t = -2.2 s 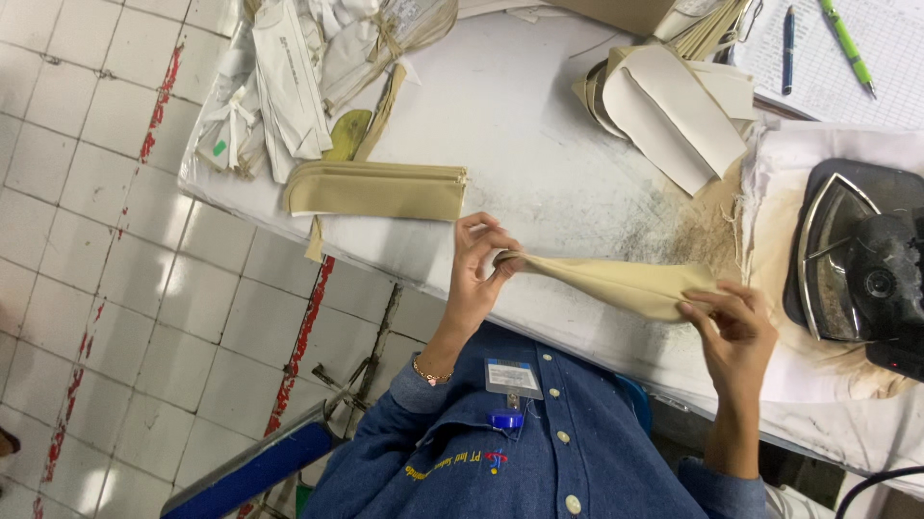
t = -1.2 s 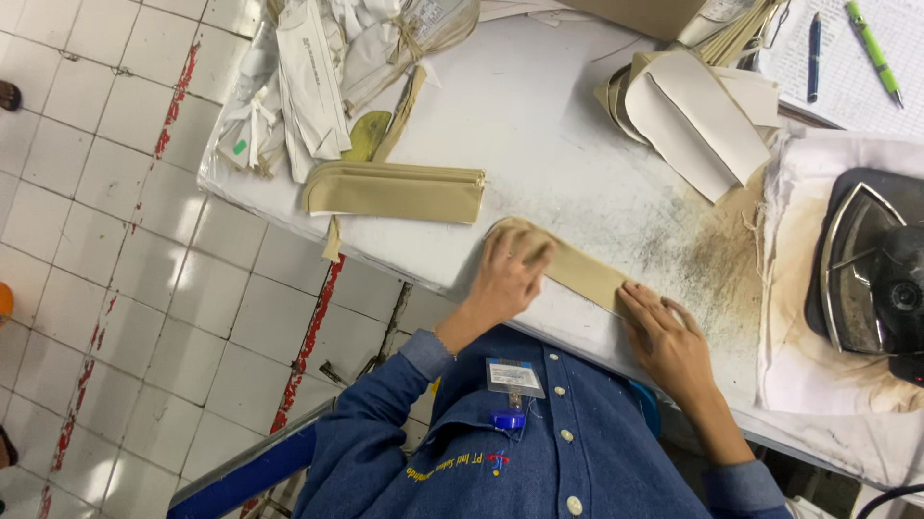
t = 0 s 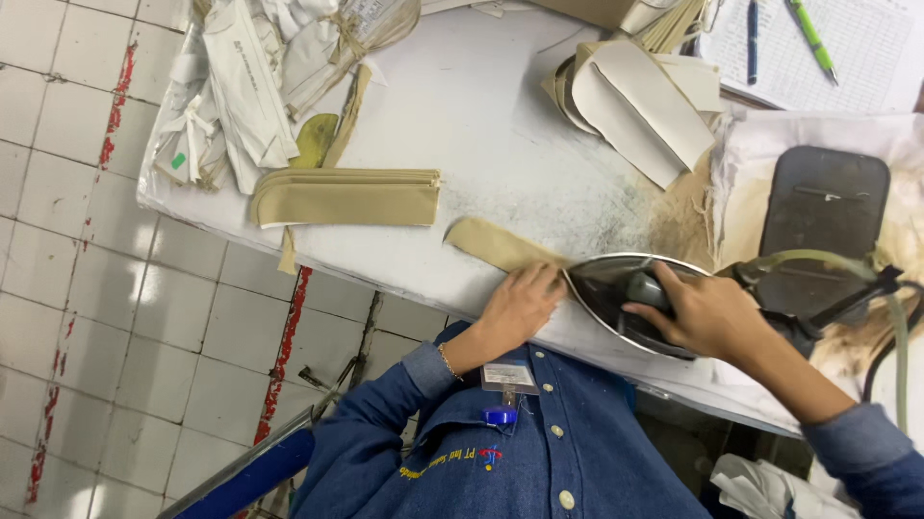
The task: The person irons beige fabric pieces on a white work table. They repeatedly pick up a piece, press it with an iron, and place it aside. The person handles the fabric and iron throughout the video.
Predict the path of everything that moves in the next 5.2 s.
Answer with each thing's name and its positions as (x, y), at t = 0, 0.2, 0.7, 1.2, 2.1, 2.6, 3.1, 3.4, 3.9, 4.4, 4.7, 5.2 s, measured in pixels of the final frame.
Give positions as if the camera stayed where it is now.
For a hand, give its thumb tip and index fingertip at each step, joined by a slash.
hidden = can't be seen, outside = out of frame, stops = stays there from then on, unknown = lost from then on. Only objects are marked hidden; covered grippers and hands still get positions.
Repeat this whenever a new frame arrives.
black steam iron: (653, 304) (598, 268) (482, 256) (649, 310) (526, 237) (540, 242) (730, 310) (841, 243) (818, 246) stops
beige fabric piece: (528, 259) (506, 255) (484, 304) (484, 304) (484, 304) (484, 304) (484, 304) (484, 304) (454, 259) (333, 212) (349, 206) (349, 206)
beige fabric piece: (642, 111) (642, 111) (642, 111) (642, 111) (642, 111) (642, 111) (642, 111) (642, 111) (642, 111) (642, 111) (628, 102) (532, 217)
left hand: (550, 311)/(562, 289) (504, 270)/(498, 258) (415, 276)/(407, 277) (461, 253)/(462, 247) (426, 217)/(400, 203) (415, 231)/(369, 210) (464, 231)/(438, 204) (471, 227)/(450, 200) (425, 230)/(424, 229) (281, 202)/(231, 194) (334, 203)/(292, 199) (570, 245)/(579, 249)
right hand: (632, 319)/(657, 281) (570, 269)/(599, 235) (455, 266)/(464, 217) (638, 319)/(668, 271) (514, 242)/(510, 195) (533, 244)/(535, 200) (723, 282)/(743, 262) (835, 194)/(858, 257) (557, 267)/(559, 258) (443, 195)/(457, 183) (620, 126)/(646, 100) (581, 255)/(573, 252)

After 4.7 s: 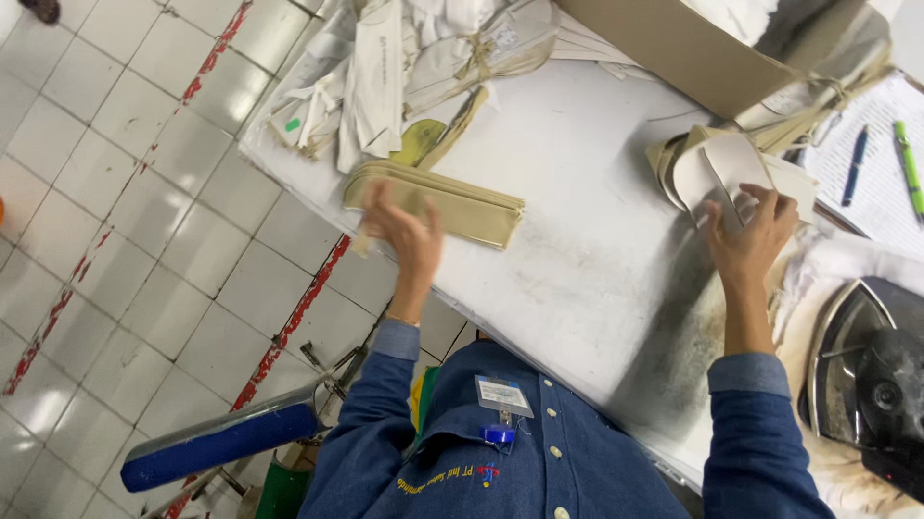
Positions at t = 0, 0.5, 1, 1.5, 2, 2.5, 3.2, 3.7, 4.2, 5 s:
black steam iron: (875, 378) (875, 378) (895, 381) (739, 367) (616, 299) (660, 330) (898, 404) (895, 395) stops
beige fabric piece: (726, 187) (612, 269) (599, 304) (602, 296) (593, 303) (593, 303) (612, 306) (643, 321) (636, 326) (600, 305)
left hand: (427, 202)/(393, 187) (646, 306)/(653, 313) (605, 320)/(629, 294) (594, 331)/(636, 271) (526, 263)/(521, 235) (536, 269)/(537, 247) (558, 268)/(546, 258) (588, 273)/(580, 268) (547, 264)/(557, 264) (546, 274)/(571, 260)
right hand: (712, 207)/(747, 192) (645, 318)/(637, 312) outside (728, 383)/(750, 346) (588, 301)/(609, 266) (662, 337)/(672, 289) (902, 378)/outside (684, 381)/(728, 333) (685, 373)/(695, 353) (659, 339)/(669, 343)

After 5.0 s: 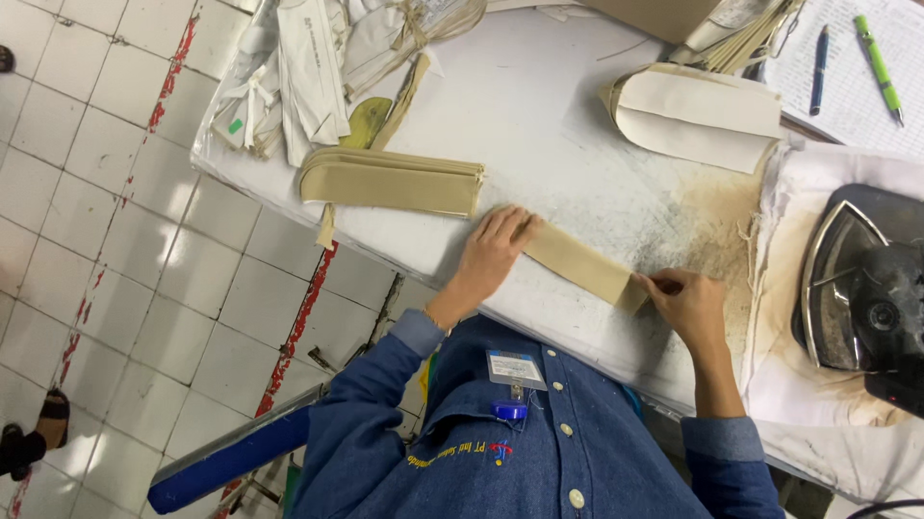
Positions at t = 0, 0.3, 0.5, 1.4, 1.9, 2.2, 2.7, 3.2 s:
black steam iron: (872, 297) (872, 297) (872, 297) (751, 329) (685, 305) (745, 335) (621, 266) (537, 243)
beige fabric piece: (572, 261) (571, 261) (567, 258) (565, 256) (558, 244) (565, 255) (531, 233) (599, 287)
left hand: (515, 239)/(537, 220) (508, 249)/(539, 228) (542, 266)/(570, 253) (606, 320)/(617, 294) (558, 292)/(564, 270) (579, 320)/(604, 304) (511, 260)/(518, 238) (442, 241)/(452, 227)
right hand: (638, 286)/(649, 289) (639, 288)/(653, 292) (638, 288)/(667, 288) (757, 351)/(780, 320) (683, 320)/(710, 269) (746, 334)/(782, 309) (593, 270)/(622, 236) (503, 266)/(509, 217)

